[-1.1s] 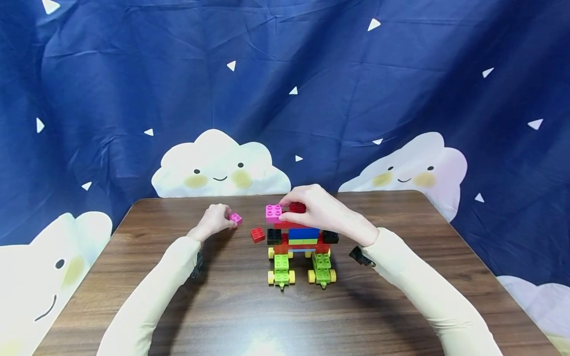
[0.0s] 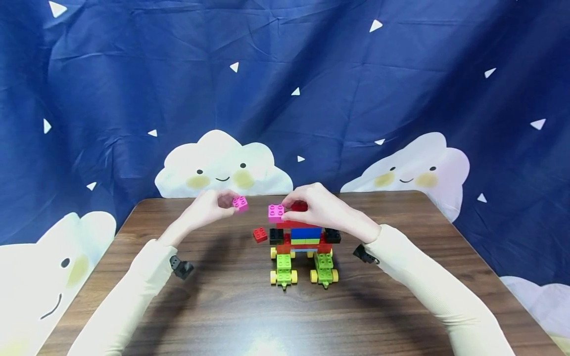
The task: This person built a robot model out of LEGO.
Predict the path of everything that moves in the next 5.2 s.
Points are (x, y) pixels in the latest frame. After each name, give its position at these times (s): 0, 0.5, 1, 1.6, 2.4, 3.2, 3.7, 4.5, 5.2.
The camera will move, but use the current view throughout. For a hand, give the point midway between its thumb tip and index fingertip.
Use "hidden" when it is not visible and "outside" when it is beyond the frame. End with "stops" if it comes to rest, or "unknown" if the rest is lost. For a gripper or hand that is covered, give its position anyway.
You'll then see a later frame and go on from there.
pink 2x2 brick: (240, 203) (256, 202) (265, 207) stops
left hand: (245, 205) (261, 204) (270, 208) (274, 210) (278, 208) (280, 207) (280, 208) (280, 209) (285, 209)
right hand: (289, 215) (289, 215) (289, 215) (289, 215) (289, 215) (290, 216) (290, 217) (290, 217) (312, 198)

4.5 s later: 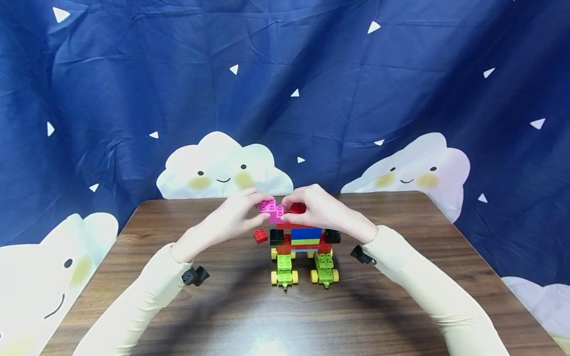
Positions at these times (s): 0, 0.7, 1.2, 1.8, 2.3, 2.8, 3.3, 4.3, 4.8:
pink 2x2 brick: hidden hidden (393, 253) (393, 253) (394, 250) (394, 231) (365, 211) (340, 210) (337, 209)
right hand: (289, 217) (311, 199) (354, 201) (392, 232) (397, 253) (397, 233) (369, 214) (344, 213) (342, 213)

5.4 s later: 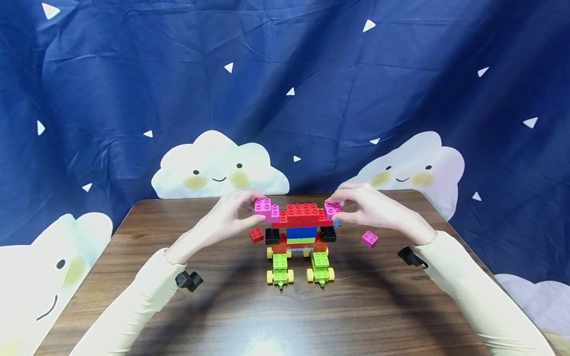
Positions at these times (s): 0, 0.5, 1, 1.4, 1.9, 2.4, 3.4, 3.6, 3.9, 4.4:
pink 2x2 brick: (370, 238) (370, 238) (370, 238) (370, 238) (370, 238) (370, 238) (362, 219) (361, 213) (359, 205) (356, 202)
left hand: (272, 210) (272, 210) (272, 210) (272, 210) (272, 209) (269, 208) (279, 203) (290, 202) (311, 202) (332, 207)
right hand: (336, 213) (336, 213) (350, 207) (369, 215) (379, 235) (375, 238) (368, 220) (366, 215) (364, 206) (362, 202)

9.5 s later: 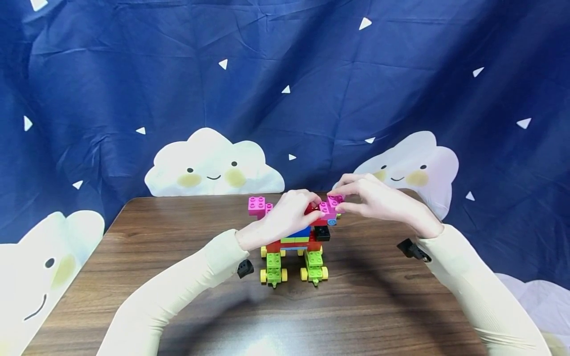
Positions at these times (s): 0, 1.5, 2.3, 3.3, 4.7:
red 2x2 brick: hidden (250, 234) (251, 233) (243, 208) (291, 192)
left hand: (329, 210) (251, 187) (255, 231) (249, 209) (294, 193)

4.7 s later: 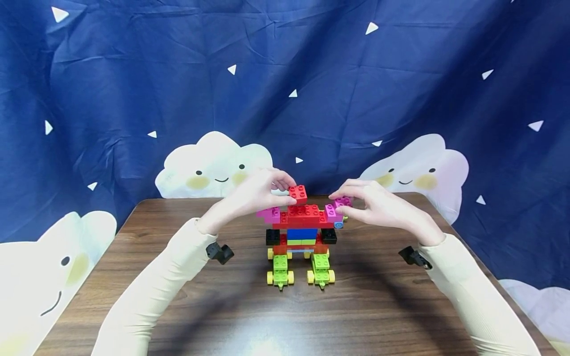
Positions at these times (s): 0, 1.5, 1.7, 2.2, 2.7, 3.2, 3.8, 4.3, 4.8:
red 2x2 brick: (297, 194) (303, 205) stops
left hand: (301, 195) (308, 206) (311, 205) (313, 207) (313, 207) (312, 209) (312, 208) (305, 204) (281, 200)

